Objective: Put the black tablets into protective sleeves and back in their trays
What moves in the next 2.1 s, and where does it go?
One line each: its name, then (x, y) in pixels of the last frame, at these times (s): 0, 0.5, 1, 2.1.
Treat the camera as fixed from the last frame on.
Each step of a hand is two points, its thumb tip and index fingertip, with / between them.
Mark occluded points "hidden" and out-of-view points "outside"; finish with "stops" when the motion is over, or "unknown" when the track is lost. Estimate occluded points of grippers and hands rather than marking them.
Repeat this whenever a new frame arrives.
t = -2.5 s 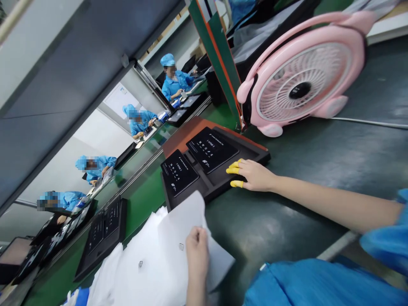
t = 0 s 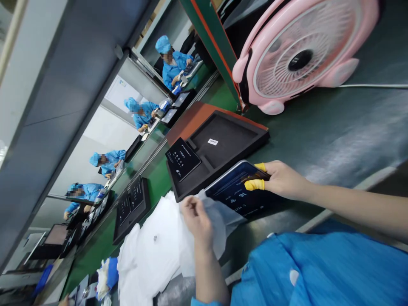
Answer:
black tablet: (242, 192) (222, 204) (203, 187) (224, 129)
translucent protective sleeve: (203, 231) (210, 206) (208, 186) (227, 124)
left hand: (195, 204)/(191, 201) (223, 174)/(224, 168) (182, 187)/(179, 190) (202, 138)/(209, 140)
right hand: (244, 186)/(243, 181) (220, 182)/(219, 188) (211, 155)/(213, 161) (231, 196)/(229, 196)

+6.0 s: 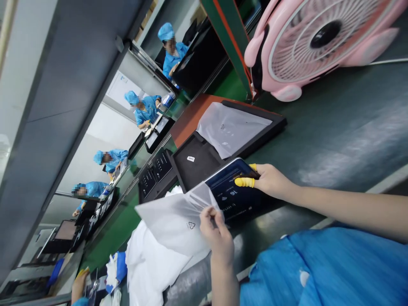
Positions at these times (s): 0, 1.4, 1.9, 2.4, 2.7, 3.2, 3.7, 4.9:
black tablet: (233, 129) (233, 129) (233, 129) (233, 129) (233, 129) (233, 129) (227, 104) (203, 100)
black tablet: (235, 192) (192, 188) (193, 167) (194, 156) (200, 152) (203, 149) (191, 132) (181, 125)
black tablet: (162, 165) (162, 165) (162, 165) (162, 165) (162, 165) (162, 165) (162, 165) (171, 144)
black tablet: (147, 181) (147, 181) (147, 181) (147, 181) (147, 181) (147, 181) (147, 181) (158, 155)
translucent protective sleeve: (233, 129) (233, 129) (233, 129) (233, 129) (233, 129) (233, 129) (227, 104) (203, 100)
translucent protective sleeve: hidden (194, 190) (194, 168) (194, 156) (200, 152) (203, 149) (191, 132) (181, 125)
black foam tray: (220, 146) (220, 146) (220, 146) (220, 146) (220, 146) (229, 136) (211, 121) (196, 113)
black foam tray: (157, 177) (157, 177) (157, 177) (157, 177) (157, 177) (157, 177) (157, 177) (164, 159)
right hand: (235, 184)/(234, 178) (206, 144)/(204, 136) (160, 112)/(159, 110) (227, 200)/(229, 197) (224, 196)/(226, 193) (233, 195)/(229, 192) (222, 183)/(221, 181) (221, 172)/(220, 175)

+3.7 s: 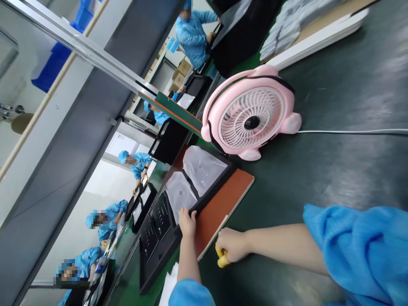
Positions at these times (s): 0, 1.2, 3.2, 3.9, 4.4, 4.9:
black tablet: (203, 168) (186, 158) stops
black tablet: (180, 194) (172, 182) stops
black tablet: (161, 218) (160, 221) (220, 183) (212, 189) (208, 189) (208, 189)
black tablet: (149, 239) (146, 238) (190, 220) (184, 225) stops
translucent protective sleeve: (203, 168) (186, 158) stops
translucent protective sleeve: (180, 194) (172, 182) stops
black foam tray: (194, 184) (181, 172) stops
black foam tray: (157, 242) (154, 243) (219, 229) (206, 242) (196, 252) (196, 252)
left hand: (192, 212)/(191, 212) (166, 227)/(167, 233) (187, 272)/(187, 268) unknown
right hand: (222, 267)/(221, 260) (217, 247)/(219, 250) (245, 265)/(231, 256) (229, 255)/(228, 247) outside (221, 265)/(219, 252)

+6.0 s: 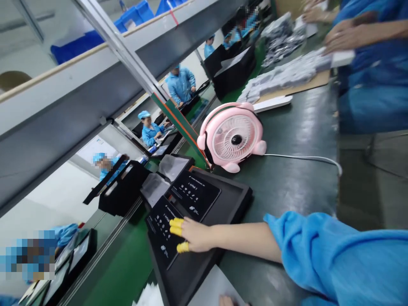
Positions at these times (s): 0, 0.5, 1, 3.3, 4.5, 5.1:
black tablet: (194, 194) (197, 199) (193, 194) outside outside (178, 283)
translucent protective sleeve: hidden hidden outside outside outside (178, 286)
right hand: (177, 254)/(169, 232) (174, 189)/(174, 184) (163, 181)/(164, 177) outside/(220, 294) (183, 288)/(185, 279) (162, 205)/(155, 197)

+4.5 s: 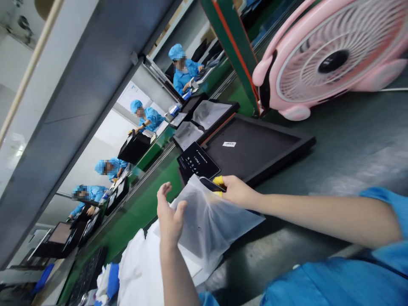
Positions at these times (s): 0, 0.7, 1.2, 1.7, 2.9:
black tablet: (220, 212) (205, 197) (232, 152) (249, 149) (235, 152)
translucent protective sleeve: (210, 225) (205, 199) (232, 152) (249, 149) (235, 152)
left hand: (187, 196)/(179, 190) (180, 200)/(178, 200) (203, 151)/(206, 152) (212, 148)/(204, 146) (184, 225)/(185, 227)
right hand: (209, 199)/(211, 195) (198, 139)/(191, 133) (264, 229)/(258, 234) (254, 220)/(250, 219) (210, 173)/(208, 165)

